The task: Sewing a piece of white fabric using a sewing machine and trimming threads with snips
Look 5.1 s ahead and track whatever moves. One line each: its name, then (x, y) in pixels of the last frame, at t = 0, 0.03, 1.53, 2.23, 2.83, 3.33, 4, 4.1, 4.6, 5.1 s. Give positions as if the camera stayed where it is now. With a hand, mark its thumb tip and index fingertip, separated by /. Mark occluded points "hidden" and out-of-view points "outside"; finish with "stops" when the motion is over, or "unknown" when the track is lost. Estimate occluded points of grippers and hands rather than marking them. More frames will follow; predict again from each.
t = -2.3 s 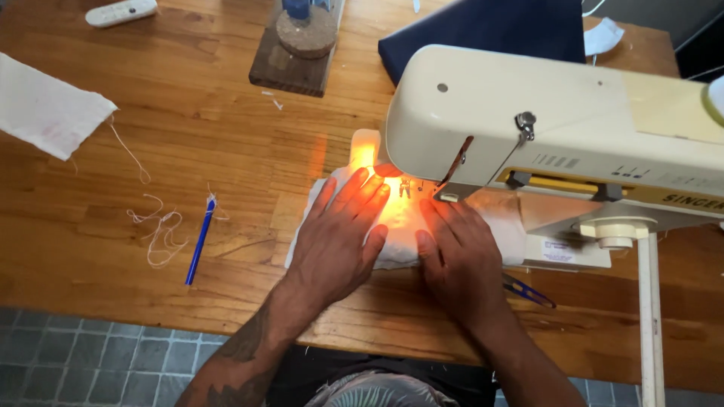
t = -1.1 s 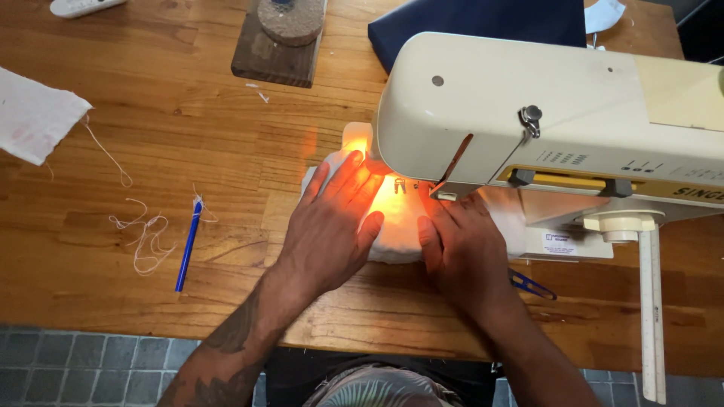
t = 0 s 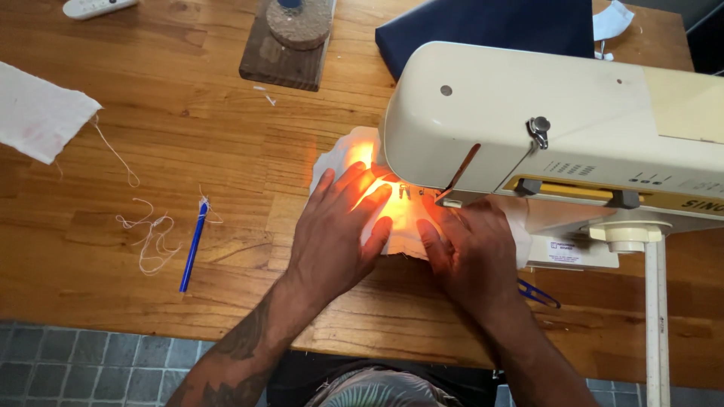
white fabric piece: (403, 217) (403, 217) (397, 192) (399, 194) (401, 194) (403, 201) (411, 215) (411, 215) (420, 199) (413, 200)
left hand: (387, 217)/(386, 190) (387, 217)/(386, 190) (391, 197)/(387, 176) (391, 198)/(391, 172) (391, 199)/(391, 172) (372, 198)/(368, 181) (364, 66)/(447, 116) (368, 55)/(405, 114) (362, 165)/(392, 118) (393, 207)/(402, 161)
right hand: (421, 225)/(434, 213) (420, 225)/(435, 214) (428, 203)/(443, 215) (427, 201)/(438, 205) (428, 200)/(434, 196) (446, 238)/(441, 224) (675, 295)/(669, 279) (714, 291)/(721, 276) outside outside

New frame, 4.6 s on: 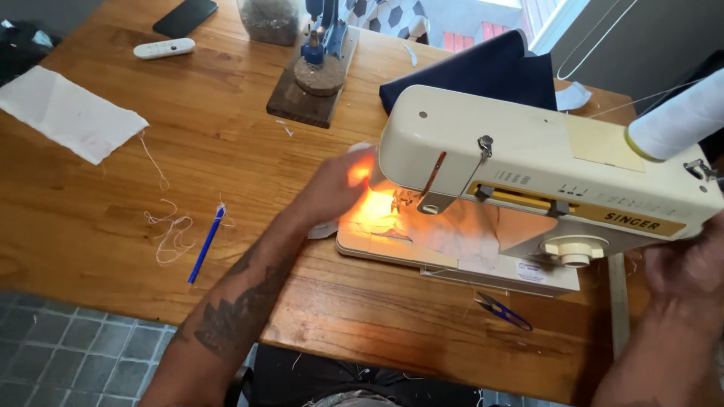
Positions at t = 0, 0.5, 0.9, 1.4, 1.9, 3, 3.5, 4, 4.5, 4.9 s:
white fabric piece: (407, 215) (402, 218) (398, 213) (387, 207) (376, 207) (368, 218) (350, 236) (333, 229) (283, 231) (296, 230)
blue thread snips: (505, 312) (505, 312) (505, 312) (505, 312) (505, 312) (505, 312) (505, 312) (505, 312) (485, 303) (442, 304)
left hand: (361, 182)/(387, 146) (384, 219)/(394, 183) (368, 222)/(392, 185) (391, 217)/(398, 190) (384, 222)/(390, 192) (383, 196)/(369, 193) (391, 210)/(401, 189) (339, 190)/(346, 185) (311, 195)/(315, 183) (320, 194)/(324, 181)
right hand: (718, 197)/(684, 156) (686, 254)/(704, 229) (559, 323)/(543, 311) (415, 249)/(422, 237) (401, 236)/(416, 244) (352, 246)/(349, 229) (338, 297)/(325, 292) (418, 285)/(405, 278) (489, 315)/(492, 298) (450, 318)/(445, 299)

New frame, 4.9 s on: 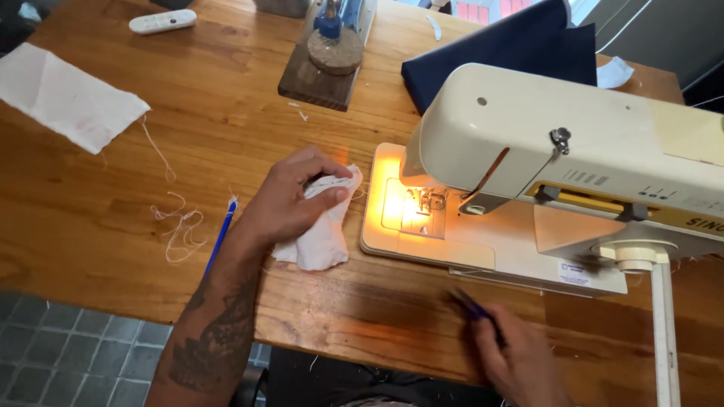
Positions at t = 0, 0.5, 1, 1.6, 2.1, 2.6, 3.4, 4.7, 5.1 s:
white fabric piece: (319, 230) (317, 232) (315, 231) (406, 331) (430, 359) (436, 390) outside outside outside
blue thread snips: (476, 311) (370, 204) (381, 219) (481, 319) (552, 348) outside outside outside outside
left hand: (347, 191)/(351, 177) (348, 198)/(348, 179) (343, 195)/(346, 177) (386, 326)/(394, 286) (398, 385)/(409, 344) (430, 381)/(431, 341) (438, 363)/(400, 390) outside/(437, 391) outside
right hand: (483, 325)/(477, 303) (376, 217)/(384, 208) (384, 234)/(390, 218) (423, 327)/(458, 324) (491, 357)/(526, 348) (561, 385)/outside outside/(449, 365) (490, 402)/(474, 404) outside/(511, 395)

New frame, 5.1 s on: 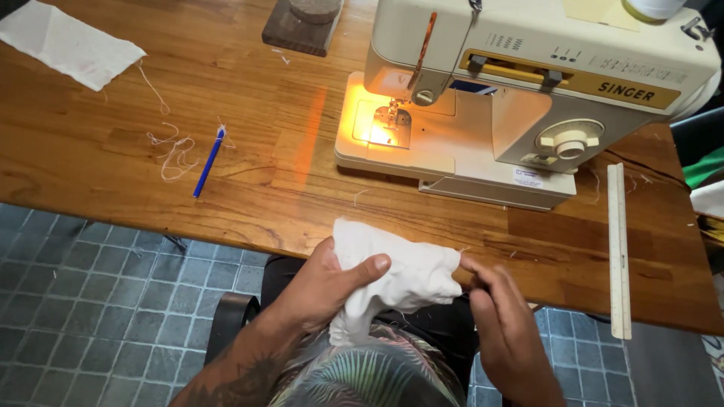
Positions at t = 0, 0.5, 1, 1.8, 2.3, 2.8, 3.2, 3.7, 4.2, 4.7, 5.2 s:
white fabric piece: (398, 275) (401, 270) (401, 272) (396, 273) (409, 277) (411, 275) (414, 274) (416, 264) (424, 263) (423, 260) (414, 280)
blue thread snips: (466, 301) (461, 319) (461, 309) (473, 297) (535, 289) (545, 272) (516, 267) (486, 286) (427, 294) (424, 288) (511, 250)
left hand: (387, 260)/(387, 263) (395, 271)/(399, 262) (402, 279)/(409, 263) (409, 295)/(414, 264) (398, 289)/(404, 274) (398, 285)/(406, 270) (393, 290)/(404, 269) (394, 274)/(405, 269) (393, 278)/(409, 286) (394, 281)/(411, 286) (383, 268)/(396, 252)
right hand: (476, 290)/(463, 259) (433, 314)/(448, 290) (442, 302)/(451, 286) (443, 287)/(446, 282) (494, 271)/(499, 264) (525, 248)/(526, 248) (484, 265)/(499, 281) (464, 291)/(474, 267) (412, 296)/(427, 271) (410, 289)/(422, 270) (499, 259)/(508, 238)

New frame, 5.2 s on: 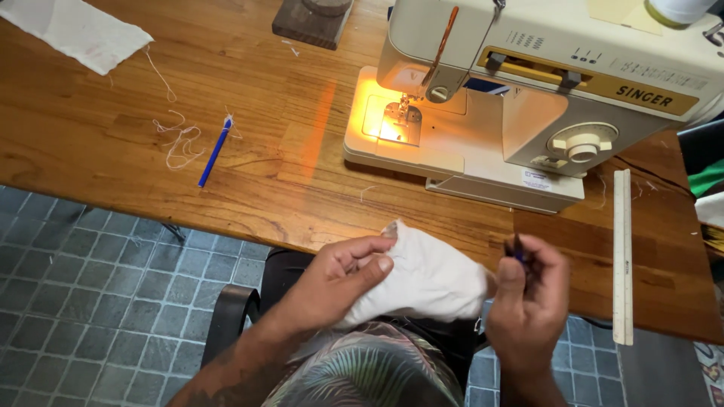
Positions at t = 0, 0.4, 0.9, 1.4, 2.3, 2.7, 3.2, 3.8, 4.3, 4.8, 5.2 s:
white fabric piece: (421, 280) (394, 328) (417, 249) (433, 222) (436, 210) (429, 206) (415, 177) (403, 154) (405, 157) stops
blue thread snips: (519, 253) (481, 266) (547, 241) (570, 218) (575, 241) (564, 252) stops
left hand: (390, 267)/(403, 252) (409, 277)/(419, 279) (339, 232)/(339, 217) (347, 168)/(322, 190) (359, 169)/(339, 184) (364, 160)/(363, 166) (357, 127)/(350, 133) (381, 109)/(368, 98) (345, 104)/(337, 113) (341, 108)/(341, 111) (400, 116)/(389, 114)
right hand: (508, 263)/(518, 241) (443, 288)/(437, 269) (508, 268)/(515, 261) (539, 211)/(544, 207) (563, 233)/(592, 227) (482, 231)/(487, 205) (408, 193)/(423, 148) (408, 165)/(415, 131) (411, 178)/(414, 133) stops

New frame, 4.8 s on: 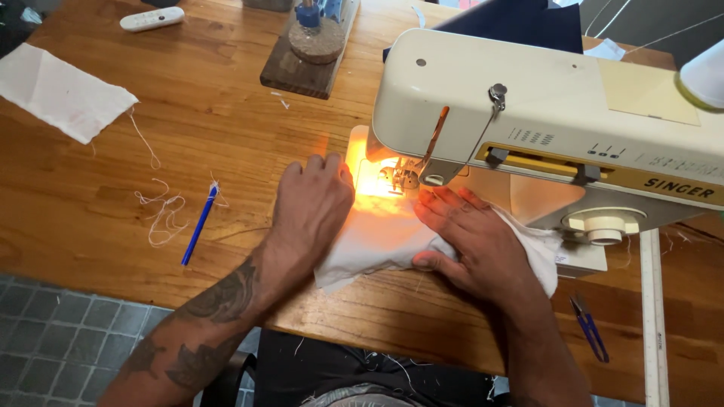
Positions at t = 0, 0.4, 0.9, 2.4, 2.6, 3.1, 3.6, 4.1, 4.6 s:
left hand: (334, 179)/(335, 181) (400, 185)/(388, 180) (393, 200)/(387, 205) (351, 169)/(343, 180) (332, 169)/(326, 185) (330, 184)/(329, 176) (393, 184)/(384, 176) (375, 178)/(372, 176) (378, 191)/(378, 193)
right hand: (413, 261)/(414, 210) (415, 261)/(417, 213) (411, 254)/(417, 203) (394, 259)/(403, 185) (395, 255)/(403, 187) (396, 254)/(402, 194) (399, 254)/(402, 201) stops

